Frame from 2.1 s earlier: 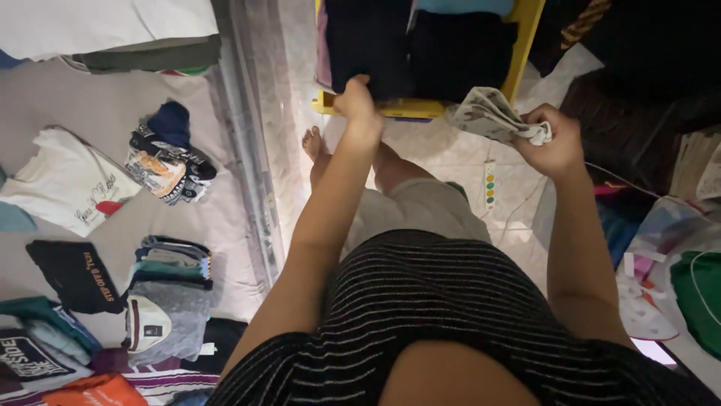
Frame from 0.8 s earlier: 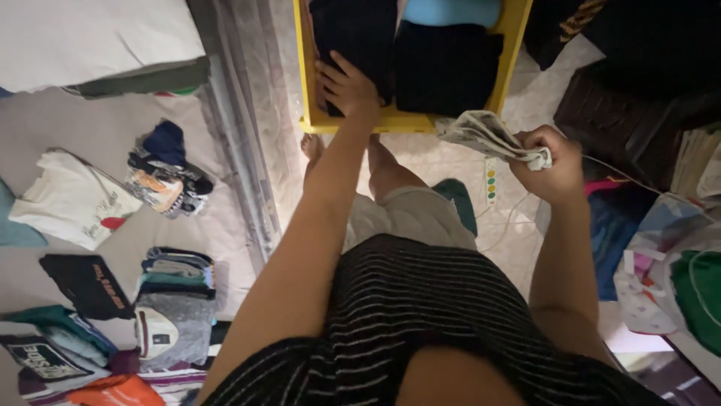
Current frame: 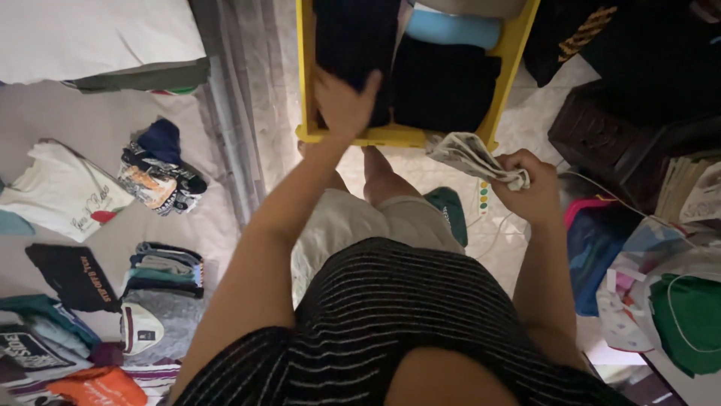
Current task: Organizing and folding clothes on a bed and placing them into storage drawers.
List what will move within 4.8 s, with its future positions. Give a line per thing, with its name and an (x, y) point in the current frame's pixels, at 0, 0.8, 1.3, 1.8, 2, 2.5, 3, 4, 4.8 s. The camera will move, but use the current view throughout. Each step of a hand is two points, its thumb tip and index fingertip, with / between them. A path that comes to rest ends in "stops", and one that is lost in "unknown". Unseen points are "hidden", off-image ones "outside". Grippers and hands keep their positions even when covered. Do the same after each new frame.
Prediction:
white patterned folded garment: (473, 159) (487, 161) (469, 119) (478, 99) (454, 86) (500, 35) (513, 19) outside outside
yellow plastic drawer: (406, 79) (406, 79) (406, 79) (406, 79) (406, 79) (406, 79) (406, 79) (406, 79) (439, 13)
stack of dark folded clothes: (354, 59) (351, 64) (365, 73) stops
black, white and orange printed garment: (159, 183) (159, 183) (159, 183) (159, 183) (159, 183) (159, 183) (154, 202) (183, 219) (183, 219)
left hand: (380, 70)/(316, 51) (390, 113)/(328, 68) (410, 138)/(431, 109) (460, 130)/(463, 123) (477, 111)/(475, 109) (399, 119)/(399, 119) (174, 211)/(190, 207) (246, 222)/(251, 222) (410, 47)/(401, 15)
right hand: (492, 177)/(506, 171) (512, 180)/(526, 172) (478, 124)/(467, 98) (477, 87)/(468, 46) (440, 83)/(428, 41) (432, 87)/(505, 49) (410, 95)/(468, 65) (258, 157)/(272, 137) (465, 59)/(485, 28)

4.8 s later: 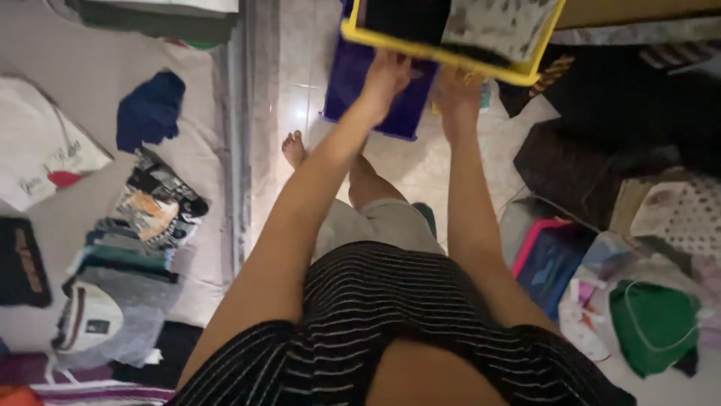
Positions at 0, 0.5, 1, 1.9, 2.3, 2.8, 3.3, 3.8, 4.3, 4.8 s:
yellow plastic drawer: (448, 32) outside (312, 80) stops
small navy garment: (150, 111) (150, 111) (150, 111) (96, 128) outside (112, 396) (224, 399) outside hidden hidden
black, white and orange printed garment: (160, 206) (160, 206) (160, 206) (160, 206) (160, 206) (180, 164) (11, 292) outside outside outside
left hand: (407, 66)/(402, 38) (332, 116)/(325, 105) (313, 298)/(318, 296) (255, 328)/(250, 326) (129, 402)/(123, 394) outside outside/(218, 399) outside outside (167, 336)/(167, 341)
right hand: (449, 85)/(468, 62) outside (297, 157)/(295, 144) (110, 137)/(100, 115) (160, 384)/(115, 387) (192, 172)/(204, 149) (13, 268)/outside outside (209, 341)/(207, 329) (195, 315)/(193, 305)

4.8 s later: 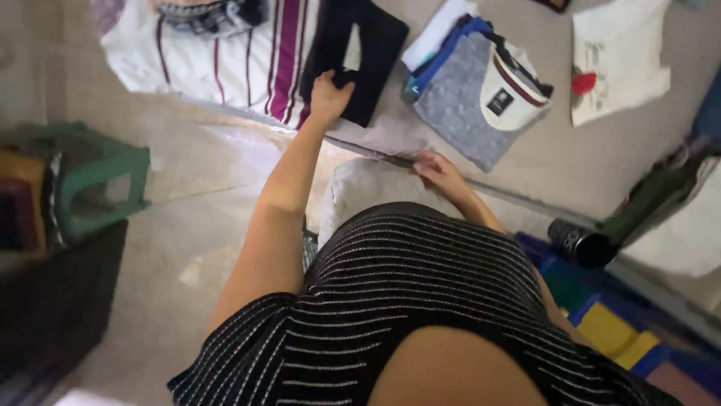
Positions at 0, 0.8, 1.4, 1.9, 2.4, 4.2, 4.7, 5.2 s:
grey shirt with cream collar: (484, 99) (475, 103) (505, 105) (634, 111) hidden hidden hidden hidden
plain black folded shirt: hidden (572, 77) (572, 77) (572, 77) (572, 77) (578, 52) outside outside
left hand: (356, 83)/(333, 66) (427, 109)/(418, 105) (475, 102)/(480, 105) (653, 106)/(644, 94) outside (517, 31)/(522, 7) outside outside
right hand: (418, 166)/(417, 154) (480, 157)/(473, 163) (504, 163)/(498, 161) (617, 178)/(605, 167) unknown

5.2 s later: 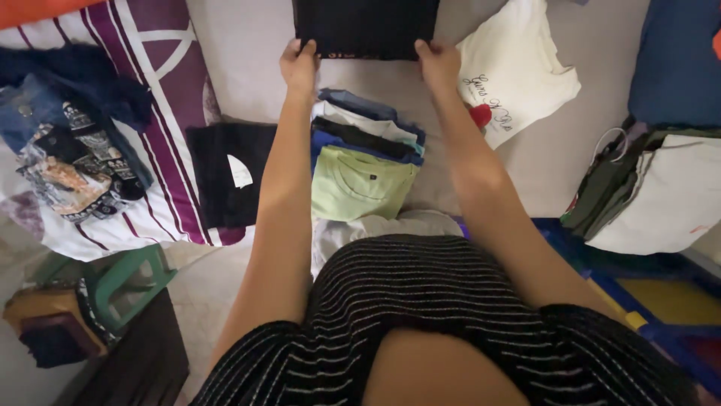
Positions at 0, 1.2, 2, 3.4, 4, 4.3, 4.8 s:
plain black folded shirt: (366, 23) hidden (346, 80) hidden hidden hidden hidden
black shirt with orange lettering: (366, 52) hidden (371, 160) stops
lime green folded shirt: (360, 184) (368, 172) (470, 118) hidden hidden hidden hidden
royal blue folded shirt: (344, 142) (344, 142) (344, 142) (365, 174) hidden hidden hidden
black shirt with small logo: (360, 134) (360, 134) (360, 134) (360, 134) (360, 134) (356, 165) (365, 178)
left hand: (313, 41)/(309, 43) (334, 197)/(310, 187) (414, 153)/(413, 129) (318, 183)/(320, 183) (301, 101)/(298, 90) (315, 163)/(300, 151) (328, 186)/(320, 181)
right hand: (417, 41)/(421, 52) (397, 197)/(402, 185) (525, 139)/(530, 122) (395, 196)/(396, 201) (451, 82)/(447, 78) (416, 149)/(415, 159) (407, 186)/(406, 188)

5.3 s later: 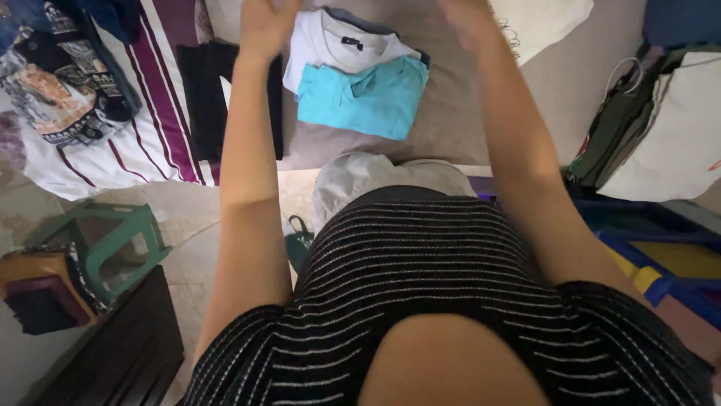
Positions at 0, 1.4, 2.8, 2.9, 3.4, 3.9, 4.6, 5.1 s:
plain white folded shirt: (349, 47) (349, 47) (373, 72) (373, 75) (374, 87) outside outside outside
dark blue folded shirt: (366, 23) (366, 23) (366, 23) (366, 23) (366, 23) (366, 23) (367, 83) (445, 63)
left hand: (301, 11)/(287, 6) outside (315, 72)/(308, 72) (318, 78)/(313, 75) (335, 105)/(341, 96) outside (334, 111)/(331, 104) (402, 90)/(401, 68)

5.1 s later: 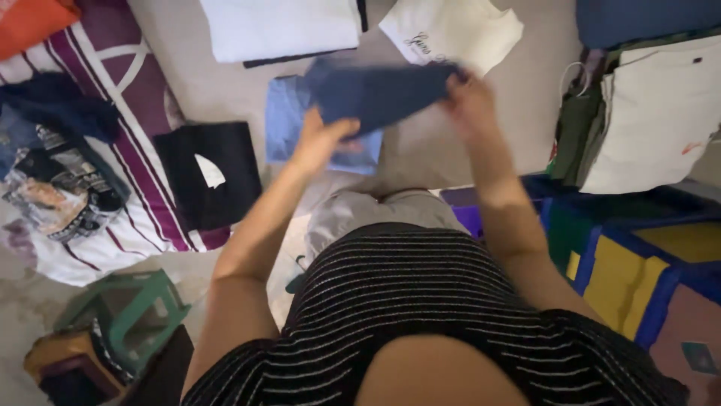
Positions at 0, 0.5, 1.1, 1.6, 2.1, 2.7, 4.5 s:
light blue shirt with white logo: (304, 130) (304, 130) (332, 118) (323, 122) (304, 67) (284, 9) (284, 9)
black shirt with yellow Supreme lettering: hidden hidden hidden (364, 160) (364, 160) (332, 132) outside
left hand: (353, 123)/(349, 102) (323, 9)/(312, 6) (293, 140)/(285, 133) (285, 143)/(287, 126) (279, 92)/(261, 82) (296, 142)/(296, 138) outside
right hand: (451, 76)/(448, 66) outside (374, 141)/(380, 139) (382, 132)/(381, 127) (388, 71)/(404, 46) (379, 124)/(374, 132) unknown

